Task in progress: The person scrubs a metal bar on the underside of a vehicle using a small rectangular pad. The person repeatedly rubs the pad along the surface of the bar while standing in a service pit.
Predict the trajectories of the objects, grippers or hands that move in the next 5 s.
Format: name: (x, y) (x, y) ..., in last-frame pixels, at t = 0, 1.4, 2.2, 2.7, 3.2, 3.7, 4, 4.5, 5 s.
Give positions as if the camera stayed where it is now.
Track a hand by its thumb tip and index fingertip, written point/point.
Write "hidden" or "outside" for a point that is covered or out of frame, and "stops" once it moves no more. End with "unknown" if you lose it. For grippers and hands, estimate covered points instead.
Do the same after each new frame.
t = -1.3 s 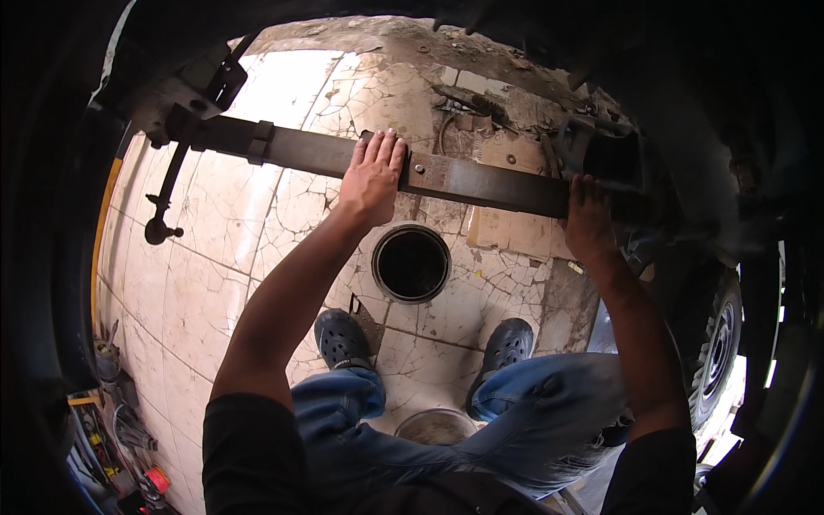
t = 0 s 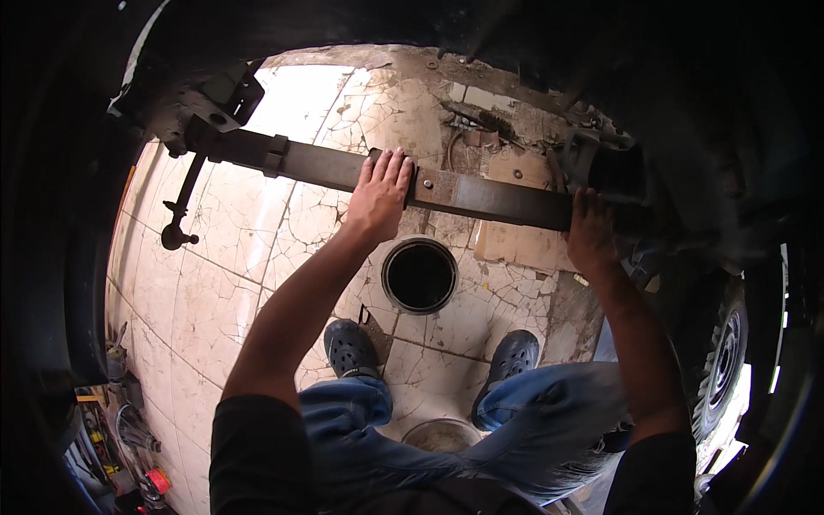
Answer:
small dark rectangular sanding pad: (389, 174) (401, 182) (408, 186) (404, 189) (402, 183) (406, 177) (406, 172) (407, 170) (403, 176)
left hand: (386, 209)/(404, 160) (401, 216)/(418, 167) (402, 225)/(420, 172) (399, 228)/(417, 174) (402, 211)/(417, 164) (404, 216)/(419, 164) (406, 208)/(417, 154) (410, 199)/(419, 153) (403, 214)/(416, 162)

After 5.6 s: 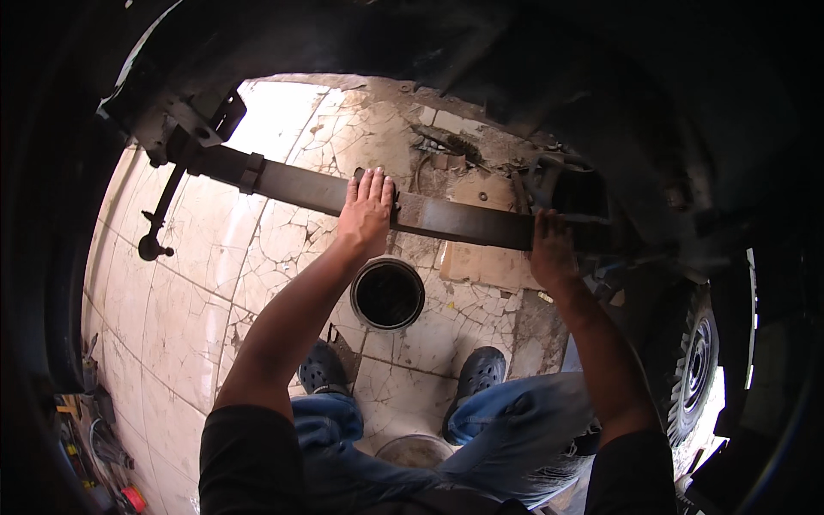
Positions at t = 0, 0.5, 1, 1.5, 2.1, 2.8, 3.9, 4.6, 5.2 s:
left hand: (373, 229)/(384, 176) (379, 222)/(388, 176) (381, 219)/(392, 177) (380, 218)/(391, 175) (383, 227)/(392, 188) (379, 237)/(391, 185) (373, 231)/(383, 178) (383, 250)/(381, 181) (360, 251)/(377, 204)

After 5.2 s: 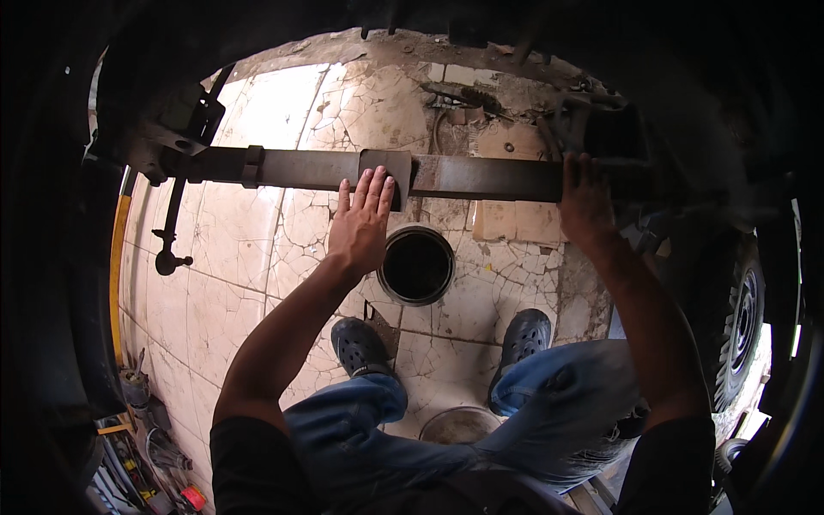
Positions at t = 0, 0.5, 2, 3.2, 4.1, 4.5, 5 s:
small dark rectangular sanding pad: (384, 179) (386, 169) (376, 175) (382, 176) (359, 168) stops
left hand: (377, 227)/(386, 175) (381, 213)/(391, 164) (384, 215)/(392, 166) (385, 218)/(396, 165) (368, 203)/(372, 148) (381, 205)/(384, 148) (379, 209)/(380, 150)

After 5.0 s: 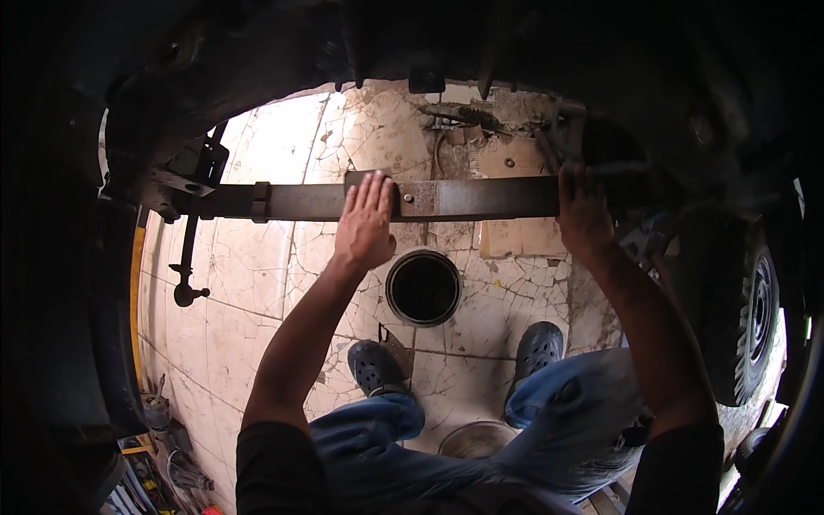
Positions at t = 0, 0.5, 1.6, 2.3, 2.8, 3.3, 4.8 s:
small dark rectangular sanding pad: (369, 196) (359, 194) (379, 201) (374, 206) (380, 210) (385, 202) (377, 194)
left hand: (387, 233)/(384, 176) (384, 234)/(375, 176) (393, 244)/(390, 186) (385, 244)/(391, 192) (390, 252)/(397, 201) (392, 248)/(401, 194) (391, 234)/(392, 178)

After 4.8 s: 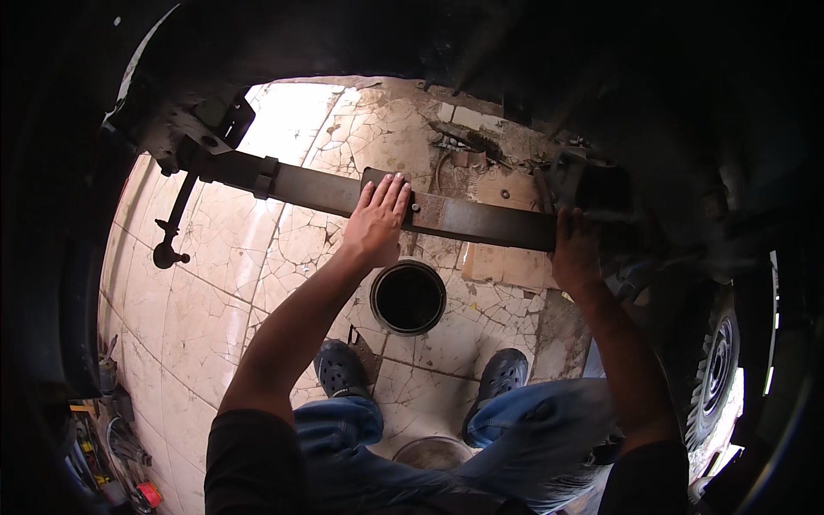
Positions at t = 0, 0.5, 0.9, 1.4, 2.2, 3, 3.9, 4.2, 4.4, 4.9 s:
small dark rectangular sanding pad: (385, 196) (390, 194) (384, 193) (380, 195) (384, 194) (390, 211) (386, 213) (390, 196) stops
left hand: (389, 237)/(403, 183) (396, 236)/(408, 180) (388, 234)/(402, 180) (386, 228)/(398, 180) (393, 226)/(402, 177) (395, 259)/(407, 204) (390, 253)/(405, 206) (395, 232)/(407, 182) (396, 249)/(408, 198) (397, 237)/(410, 188)

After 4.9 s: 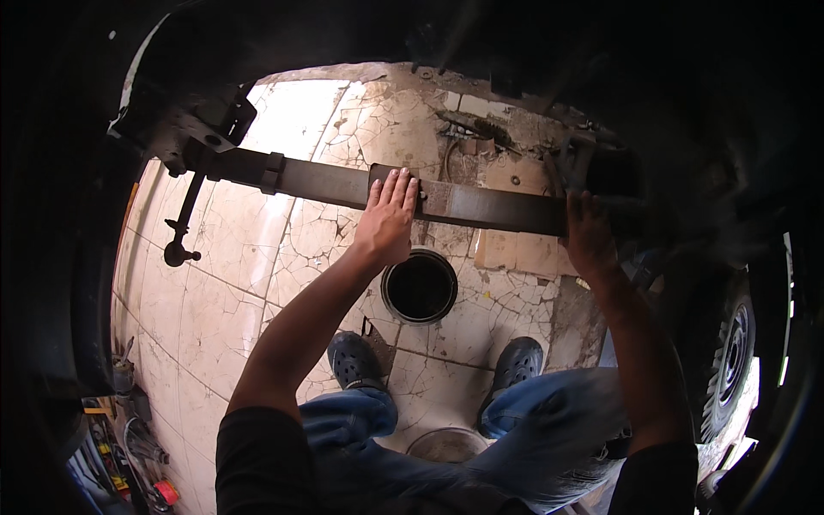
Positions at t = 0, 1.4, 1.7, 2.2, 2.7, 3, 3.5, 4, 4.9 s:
small dark rectangular sanding pad: (393, 192) (382, 186) (374, 202) (366, 191) (381, 194) (390, 202) (397, 194) (396, 195) (397, 186)
left hand: (400, 229)/(410, 179) (389, 216)/(398, 166) (377, 236)/(393, 190) (371, 231)/(384, 179) (383, 226)/(400, 183) (392, 239)/(408, 193) (399, 232)/(416, 189) (400, 240)/(415, 189) (411, 222)/(415, 171)

